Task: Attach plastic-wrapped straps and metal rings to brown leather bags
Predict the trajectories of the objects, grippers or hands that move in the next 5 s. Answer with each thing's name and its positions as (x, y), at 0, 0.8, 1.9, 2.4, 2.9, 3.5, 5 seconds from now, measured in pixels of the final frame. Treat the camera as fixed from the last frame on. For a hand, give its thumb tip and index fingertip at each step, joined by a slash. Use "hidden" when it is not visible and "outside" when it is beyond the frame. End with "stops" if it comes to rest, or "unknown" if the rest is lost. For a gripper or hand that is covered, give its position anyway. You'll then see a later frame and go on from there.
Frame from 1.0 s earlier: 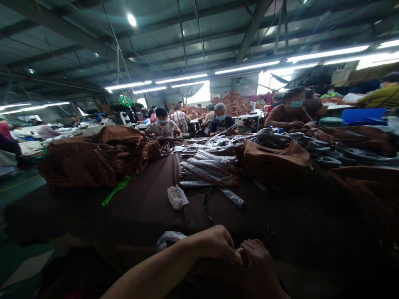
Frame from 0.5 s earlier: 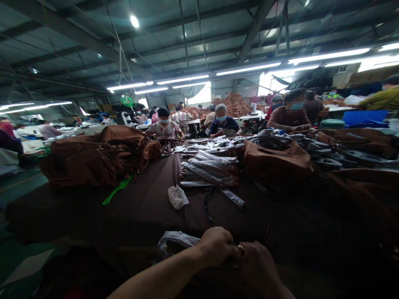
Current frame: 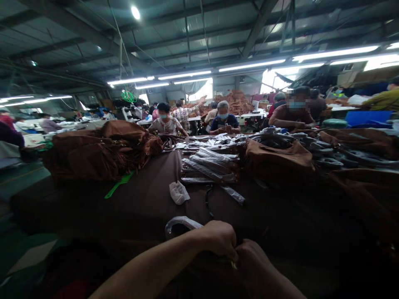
brown fringed bag with wrapped strap: (209, 274) (212, 276) (211, 275) (215, 281) (220, 278) (219, 279) (221, 274)
left hand: (240, 264)/(233, 255) (244, 255)/(237, 252) (243, 267)/(233, 257) (249, 246)/(242, 250) (215, 224)/(215, 213) (249, 241)/(243, 240) (194, 246)/(189, 244)
right hand: (238, 265)/(239, 271) (236, 251)/(238, 261) (233, 259)/(238, 270) (242, 246)/(242, 258) (250, 245)/(246, 234) (242, 241)/(244, 251) unknown

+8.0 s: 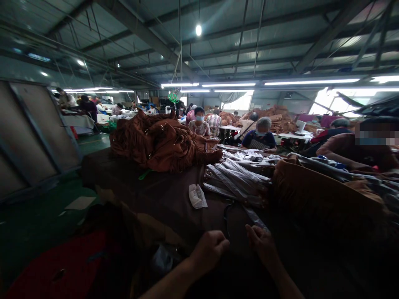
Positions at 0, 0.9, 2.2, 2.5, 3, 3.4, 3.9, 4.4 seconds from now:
pile of plastic-wrapped straps: (237, 182) (236, 173) (235, 174) (234, 173) (234, 170) (232, 173) stops
left hand: (228, 242)/(226, 249) (223, 188)/(221, 186) (225, 190)/(223, 185) (224, 193)/(223, 189) (220, 187)/(219, 184) (217, 191)/(216, 188) (228, 182)/(224, 185) (225, 186)/(221, 184)
right hand: (246, 224)/(250, 240) (242, 192)/(242, 187) (248, 196)/(251, 198) (235, 190)/(231, 181) (242, 184)/(237, 179) (238, 183)/(240, 172) (245, 176)/(247, 173) (237, 173)/(242, 166)

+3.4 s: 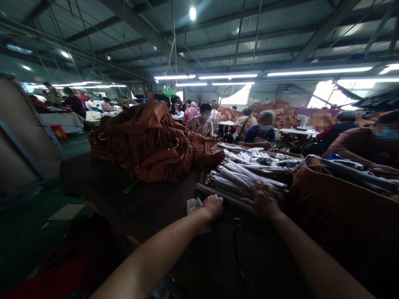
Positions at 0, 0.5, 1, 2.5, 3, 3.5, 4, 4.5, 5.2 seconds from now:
pile of plastic-wrapped straps: (242, 184) (243, 186) (242, 187) (252, 188) (249, 188) (251, 187) (250, 191) stops
left hand: (223, 209)/(222, 204) (236, 196)/(230, 199) (233, 202)/(227, 199) (250, 212)/(241, 200) (250, 215)/(240, 200) (249, 223)/(239, 213) (248, 238)/(239, 229) (246, 270)/(239, 259) (241, 281)/(237, 269)
right hand: (248, 197)/(250, 182) (257, 187)/(258, 182) (247, 183)/(252, 173) (268, 179)/(269, 176) (258, 177)/(261, 172) (246, 200)/(246, 191) (241, 222)/(240, 208) (240, 235)/(238, 222) (241, 240)/(237, 230)

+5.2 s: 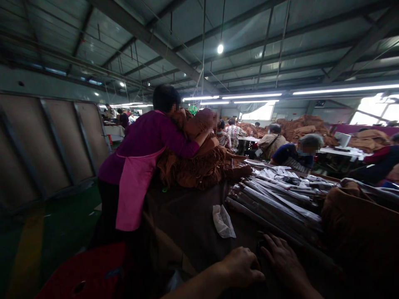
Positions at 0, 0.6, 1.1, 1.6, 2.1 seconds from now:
left hand: (267, 283)/(262, 274) (258, 273)/(258, 268) (243, 251)/(244, 248) (245, 263)/(244, 262) (248, 278)/(247, 279)

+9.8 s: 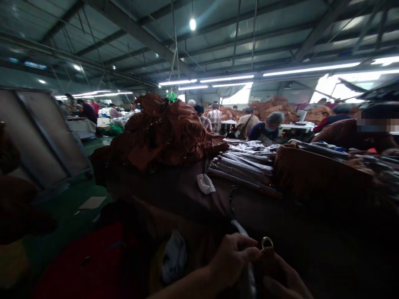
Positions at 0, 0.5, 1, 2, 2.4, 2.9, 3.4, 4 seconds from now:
brown fringed bag with wrapped strap: (262, 274) (267, 268) (257, 260) (244, 265) (241, 268) (226, 272) (229, 270) (233, 269)
left hand: (261, 255)/(258, 246) (286, 260)/(292, 265) (280, 264)/(282, 275) (277, 276)/(282, 277) outside/(285, 292) (286, 298)/outside unknown
right hand: (269, 274)/(256, 251) (289, 253)/(281, 244) (276, 247)/(275, 258) (271, 247)/(272, 263) (266, 232)/(261, 255) (265, 254)/(263, 274) (273, 254)/(263, 267) (276, 282)/(275, 267)

